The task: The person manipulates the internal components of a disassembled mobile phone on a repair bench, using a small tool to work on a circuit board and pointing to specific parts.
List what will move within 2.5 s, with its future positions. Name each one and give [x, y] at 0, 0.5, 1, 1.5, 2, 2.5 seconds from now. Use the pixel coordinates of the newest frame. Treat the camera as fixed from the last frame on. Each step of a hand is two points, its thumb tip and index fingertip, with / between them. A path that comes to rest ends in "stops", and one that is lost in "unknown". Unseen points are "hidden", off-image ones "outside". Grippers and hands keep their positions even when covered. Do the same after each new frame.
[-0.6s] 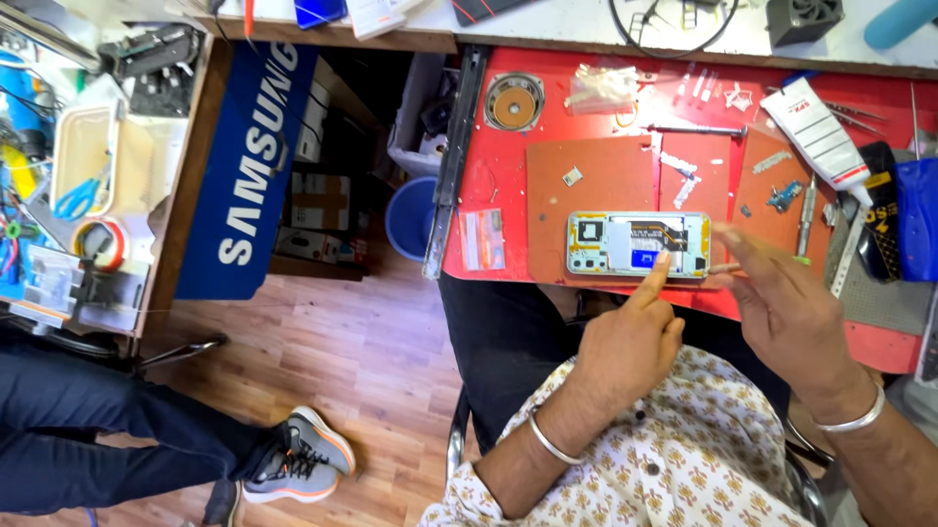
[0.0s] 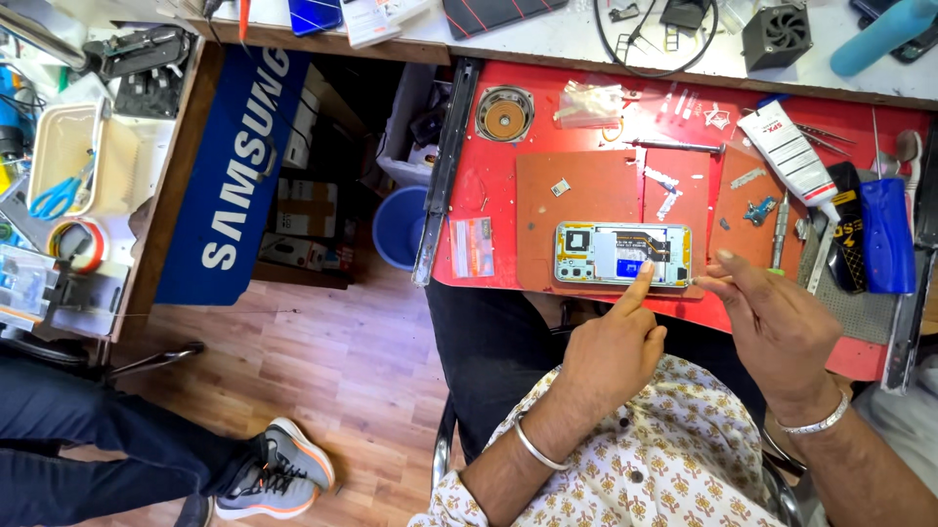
gold precision screwdriver: [747, 269] [780, 282] [767, 294] [760, 295] [756, 300] [728, 227]
left hand: [662, 336]/[641, 344] [671, 320]/[666, 312] [671, 319]/[677, 311] [670, 320]/[675, 312] [677, 319]/[682, 307] [673, 349]/[652, 277]
right hand: [720, 278]/[722, 249] [728, 287]/[803, 250] [729, 303]/[812, 257] [725, 306]/[803, 258] [728, 306]/[809, 261] [708, 239]/[747, 187]

